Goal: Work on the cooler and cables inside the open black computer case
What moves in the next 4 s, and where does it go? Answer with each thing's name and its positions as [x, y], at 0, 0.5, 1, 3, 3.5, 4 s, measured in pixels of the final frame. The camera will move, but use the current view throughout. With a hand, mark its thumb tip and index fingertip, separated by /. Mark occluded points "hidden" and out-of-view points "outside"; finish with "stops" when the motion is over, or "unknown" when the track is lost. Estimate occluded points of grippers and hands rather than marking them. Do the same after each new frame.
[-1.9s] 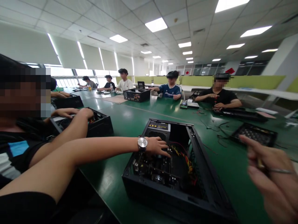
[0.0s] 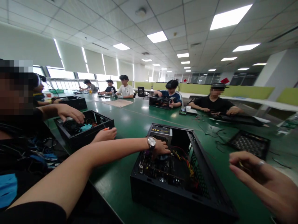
open black computer case with dark cooler: [176, 171] [176, 171] [161, 149] [93, 129] stops
left hand: [156, 159]/[168, 156] [156, 162]/[170, 154] [155, 187]/[175, 175] [167, 164]/[167, 164] [167, 164]/[167, 164] [166, 161]/[168, 160]

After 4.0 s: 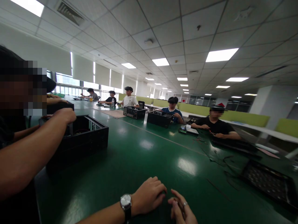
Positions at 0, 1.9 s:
small screwdriver: [180, 205] [198, 187]
left hand: [163, 196]/[166, 194] outside/[155, 218]
right hand: [175, 198]/[172, 190] [184, 191]/[177, 172]

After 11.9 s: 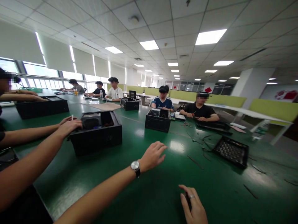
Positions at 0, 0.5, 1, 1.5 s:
open black computer case with blue cooler: [158, 120] [162, 133] [155, 183] [155, 183]
small screwdriver: [188, 200] [190, 203] [215, 186] hidden
left hand: [166, 155]/[168, 147] [165, 133]/[159, 134] [163, 196]/[159, 175] [141, 184]/[158, 166]
right hand: [182, 193]/[178, 186] [184, 198]/[180, 188] [209, 191]/[204, 174] [170, 180]/[159, 172]

